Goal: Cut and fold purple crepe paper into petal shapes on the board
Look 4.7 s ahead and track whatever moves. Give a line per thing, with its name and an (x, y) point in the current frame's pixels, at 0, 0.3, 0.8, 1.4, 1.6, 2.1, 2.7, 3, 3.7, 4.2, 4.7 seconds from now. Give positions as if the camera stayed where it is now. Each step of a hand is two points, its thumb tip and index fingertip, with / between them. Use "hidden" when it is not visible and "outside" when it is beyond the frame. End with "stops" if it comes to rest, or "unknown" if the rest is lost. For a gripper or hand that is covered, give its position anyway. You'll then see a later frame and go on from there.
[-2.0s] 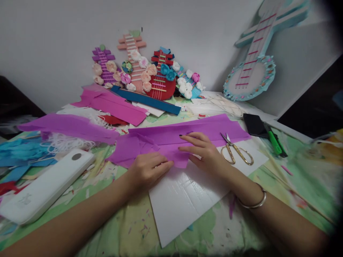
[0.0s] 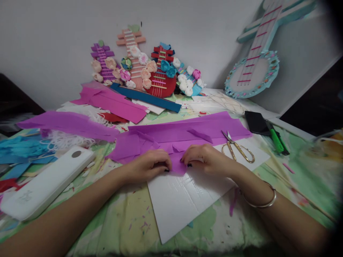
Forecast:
left hand: (167, 167)/(171, 173) (172, 166)/(177, 171) (172, 166)/(176, 164) (173, 166)/(175, 164) (172, 165)/(175, 165) (169, 165)/(175, 166) (170, 165)/(175, 166) (171, 167)/(176, 168) (170, 175)/(178, 182) (167, 180)/(174, 187) (173, 191)/(183, 177)
right hand: (192, 163)/(184, 169) (187, 164)/(180, 171) (184, 165)/(181, 166) (184, 166)/(180, 166) (184, 166)/(180, 167) (183, 166)/(179, 166) (182, 166)/(174, 170) (183, 167)/(174, 171) (183, 166)/(175, 171) (184, 166)/(175, 171) (183, 167)/(177, 165)

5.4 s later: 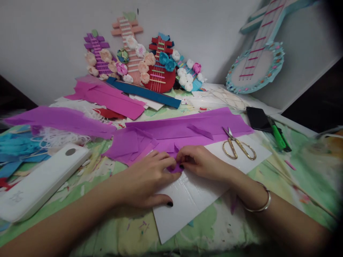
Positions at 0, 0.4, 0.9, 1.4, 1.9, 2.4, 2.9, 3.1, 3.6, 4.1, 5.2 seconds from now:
left hand: (173, 199)/(183, 178) (173, 202)/(183, 177) (173, 199)/(183, 177) (174, 197)/(184, 176) (170, 199)/(178, 185) (175, 193)/(180, 177) (177, 192)/(183, 175) (177, 193)/(183, 175) (178, 192)/(185, 175) (176, 191)/(184, 175) (168, 172)/(172, 168)
right hand: (185, 164)/(178, 165) (187, 160)/(184, 156) (185, 166)/(187, 158) (189, 161)/(190, 158) (189, 161)/(190, 158) (189, 160)/(191, 159) (190, 167)/(188, 165) stops

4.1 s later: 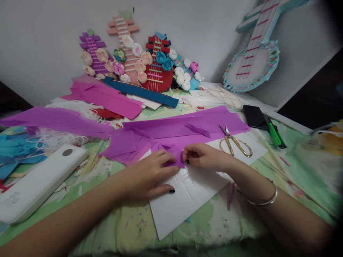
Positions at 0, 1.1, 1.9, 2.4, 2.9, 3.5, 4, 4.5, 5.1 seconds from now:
left hand: (173, 188)/(181, 173) (165, 170)/(169, 166) (170, 162)/(171, 152) (166, 158)/(169, 160) (167, 163)/(170, 164) (167, 160)/(167, 163) (167, 162)/(168, 165) (167, 159)/(165, 164) (166, 161)/(165, 164)
right hand: (189, 163)/(183, 163) (187, 166)/(186, 164) (181, 150)/(178, 156) (185, 157)/(181, 157) (187, 160)/(183, 161) (186, 158)/(186, 160) stops

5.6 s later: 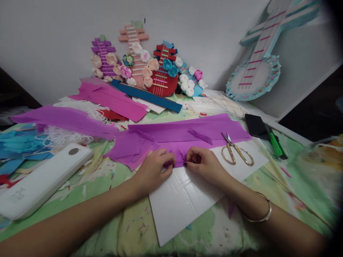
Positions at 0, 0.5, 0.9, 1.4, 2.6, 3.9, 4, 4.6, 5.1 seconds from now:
left hand: (169, 165)/(174, 166) (174, 177)/(174, 173) (185, 193)/(180, 169) (184, 184)/(176, 175) (173, 175)/(169, 176) (170, 159)/(170, 159) (171, 160)/(172, 160) (169, 158)/(170, 158) (174, 165)/(176, 165)
right hand: (189, 164)/(187, 163) (190, 168)/(185, 170) (190, 168)/(186, 171) (191, 168)/(186, 172) (190, 169)/(189, 176) (182, 170)/(182, 146) (186, 166)/(183, 147) (190, 155)/(186, 158) (192, 158)/(187, 159)

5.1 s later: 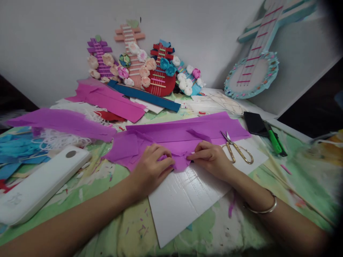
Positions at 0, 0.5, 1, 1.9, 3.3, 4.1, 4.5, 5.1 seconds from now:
left hand: (173, 165)/(175, 166) (173, 166)/(174, 167) (171, 166)/(172, 167) (170, 166)/(172, 168) (169, 164)/(169, 168) (173, 171)/(179, 171) (181, 183)/(180, 170) (181, 184)/(181, 169)
right hand: (191, 157)/(186, 159) (191, 161)/(186, 163) (191, 164)/(187, 165) (191, 162)/(190, 164) (190, 162)/(190, 165) (192, 162)/(190, 163) (184, 168)/(180, 169) (194, 169)/(193, 176)

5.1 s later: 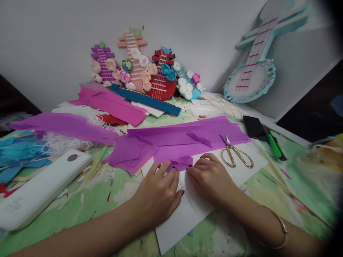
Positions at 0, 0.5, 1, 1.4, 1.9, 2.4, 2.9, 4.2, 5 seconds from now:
small purple crepe paper piece: (180, 163) (178, 165) (178, 164) (181, 164) (181, 165) (183, 165) (183, 165) (186, 179) (183, 167)
left hand: (182, 188)/(181, 173) (178, 182)/(172, 181) (175, 172)/(171, 162) (180, 164)/(176, 161) (180, 164)/(177, 163) (175, 165)/(179, 162) (175, 166)/(177, 164) (186, 176)/(174, 146) (180, 169)/(180, 156)
right hand: (195, 173)/(194, 180) (194, 172)/(192, 178) (184, 168)/(186, 160) (184, 170)/(185, 166) (184, 165)/(184, 165) (193, 166)/(191, 162) (195, 169)/(192, 165) (181, 172)/(180, 161) (190, 165)/(191, 154)

